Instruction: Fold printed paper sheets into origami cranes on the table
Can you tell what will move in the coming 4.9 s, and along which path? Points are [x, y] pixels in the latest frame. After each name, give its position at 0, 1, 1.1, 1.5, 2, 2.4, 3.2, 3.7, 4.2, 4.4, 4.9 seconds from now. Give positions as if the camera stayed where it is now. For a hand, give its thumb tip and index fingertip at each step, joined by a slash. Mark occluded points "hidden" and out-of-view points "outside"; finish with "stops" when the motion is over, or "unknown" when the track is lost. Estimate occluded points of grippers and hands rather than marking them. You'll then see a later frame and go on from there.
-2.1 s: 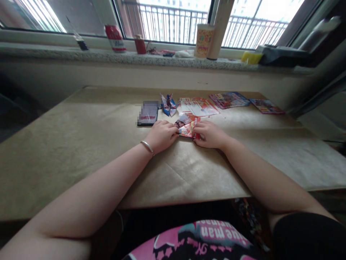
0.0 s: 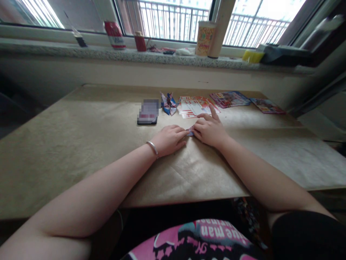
colorful printed origami paper sheet: [191, 131] [194, 131] [195, 131] [191, 133] [192, 133] [192, 133] [191, 133] [192, 133] [190, 127] [189, 129] [188, 123]
left hand: [186, 143]/[190, 134] [184, 138]/[187, 136] [185, 140]/[189, 138] [185, 143]/[190, 138] [184, 141]/[188, 138] [185, 140]/[187, 138] [180, 137]/[184, 138] [177, 136]/[183, 135] [183, 140]/[185, 139] [183, 140]/[182, 140] [181, 140]/[182, 142]

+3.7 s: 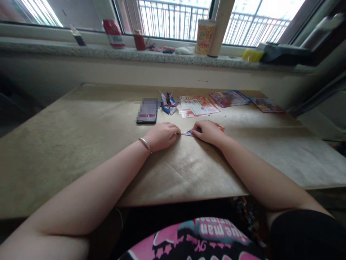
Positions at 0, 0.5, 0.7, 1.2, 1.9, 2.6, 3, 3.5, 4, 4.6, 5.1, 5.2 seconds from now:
colorful printed origami paper sheet: [191, 132] [190, 127] [188, 128] [188, 123] [186, 123] [187, 124] [188, 122] [186, 123] [189, 123] [190, 122] [186, 125] [186, 125]
left hand: [176, 135]/[182, 134] [182, 140]/[184, 138] [182, 139]/[181, 140] [180, 140]/[181, 142] [180, 139]/[184, 141] [183, 140]/[182, 138] [176, 134]/[178, 137] [175, 135]/[178, 138] [175, 136]/[178, 138] [176, 136]/[178, 136] [176, 134]/[178, 134] [177, 134]/[179, 133]
right hand: [192, 132]/[195, 133] [187, 129]/[190, 129] [188, 130]/[188, 129] [189, 133]/[185, 134] [190, 132]/[185, 134] [189, 135]/[184, 136] [186, 137]/[179, 135] [190, 133]/[183, 134] [205, 127]/[197, 128] [208, 125]/[202, 128] [189, 132]/[187, 131] [188, 132]/[188, 132]

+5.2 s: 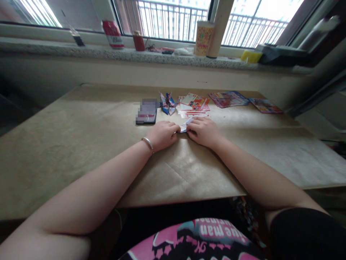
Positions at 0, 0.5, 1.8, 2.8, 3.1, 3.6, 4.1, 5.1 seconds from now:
colorful printed origami paper sheet: [185, 126] [183, 131] [184, 130] [187, 127] [187, 127] [186, 130] [187, 133] [188, 135]
left hand: [176, 134]/[179, 134] [181, 135]/[177, 134] [179, 134]/[177, 135] [173, 137]/[172, 138] [178, 136]/[181, 134] [179, 141]/[183, 130] [182, 144]/[184, 132] [180, 139]/[180, 119]
right hand: [188, 132]/[187, 132] [188, 133]/[187, 134] [190, 133]/[188, 133] [202, 128]/[199, 127] [201, 129]/[196, 129] [196, 129]/[192, 128] [196, 121]/[194, 127] [194, 135]/[189, 130]

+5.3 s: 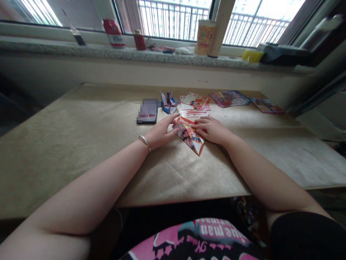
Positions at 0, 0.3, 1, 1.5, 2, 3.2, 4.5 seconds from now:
colorful printed origami paper sheet: [190, 134] [190, 133] [190, 133] [188, 129] [190, 131] [189, 135] [181, 132]
left hand: [179, 130]/[180, 114] [177, 125]/[180, 121] [181, 142]/[184, 129] [180, 137]/[183, 131] [183, 141]/[185, 131] [182, 142]/[185, 128] [162, 135]/[171, 129]
right hand: [195, 131]/[191, 127] [193, 140]/[192, 125] [193, 136]/[191, 123] [192, 135]/[191, 132] [194, 134]/[198, 123] [195, 134]/[191, 129] [202, 132]/[194, 131]

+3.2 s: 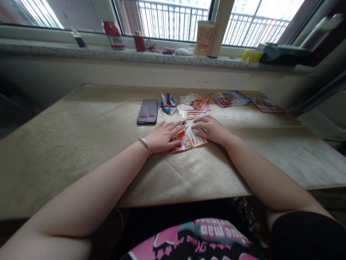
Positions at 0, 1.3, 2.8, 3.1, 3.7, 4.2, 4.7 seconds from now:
colorful printed origami paper sheet: [189, 136] [181, 133] [185, 126] [184, 124] stops
left hand: [182, 142]/[185, 128] [162, 136]/[171, 129] [174, 128]/[173, 124] [172, 125]/[173, 116] [180, 137]/[184, 135] [179, 134]/[180, 137] [176, 129]/[171, 131]
right hand: [195, 134]/[191, 129] [202, 132]/[194, 131] [199, 130]/[201, 129] [200, 130]/[202, 129] [196, 136]/[195, 135] stops

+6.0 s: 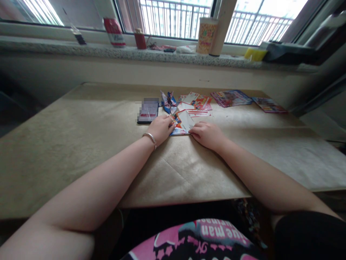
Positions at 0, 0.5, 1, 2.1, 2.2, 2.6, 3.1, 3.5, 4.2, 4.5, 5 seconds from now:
left hand: [174, 126]/[172, 127] [173, 125]/[173, 125] [177, 133]/[180, 133] [182, 135]/[185, 129] [182, 137]/[185, 129] [183, 137]/[186, 129] [186, 139]/[189, 131] stops
right hand: [192, 134]/[190, 134] [193, 134]/[190, 135] [196, 131]/[192, 132] [196, 131]/[192, 132] [197, 131]/[193, 132] [198, 131]/[194, 132] [201, 130]/[195, 131] [200, 131]/[193, 132] [203, 131]/[197, 133] [208, 131]/[202, 133] [213, 130]/[207, 133]

